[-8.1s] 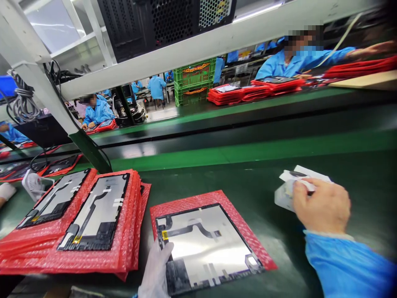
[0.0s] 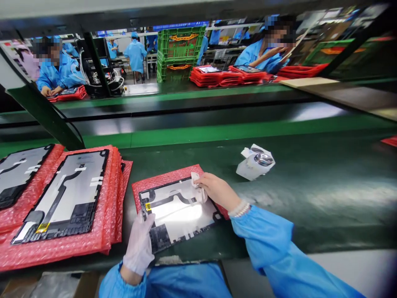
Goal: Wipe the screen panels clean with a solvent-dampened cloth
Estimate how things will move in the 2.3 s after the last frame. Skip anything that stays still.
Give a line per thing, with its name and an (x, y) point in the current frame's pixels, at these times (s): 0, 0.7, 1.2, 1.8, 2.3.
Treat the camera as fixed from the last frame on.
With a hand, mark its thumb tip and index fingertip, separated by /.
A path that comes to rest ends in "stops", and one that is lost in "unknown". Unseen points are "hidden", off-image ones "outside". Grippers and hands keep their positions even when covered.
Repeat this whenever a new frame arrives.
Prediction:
solvent dispenser bottle with metal pump top: (259, 163) (267, 159) (281, 159) (279, 164) (275, 163)
left hand: (157, 228)/(156, 214) (245, 202)/(249, 192) (296, 174)/(269, 146) (282, 159)/(284, 160) (284, 159)/(270, 156)
right hand: (202, 180)/(196, 183) (267, 169)/(283, 155) (305, 155)/(302, 145) (259, 166)/(272, 159) (258, 166)/(272, 158)

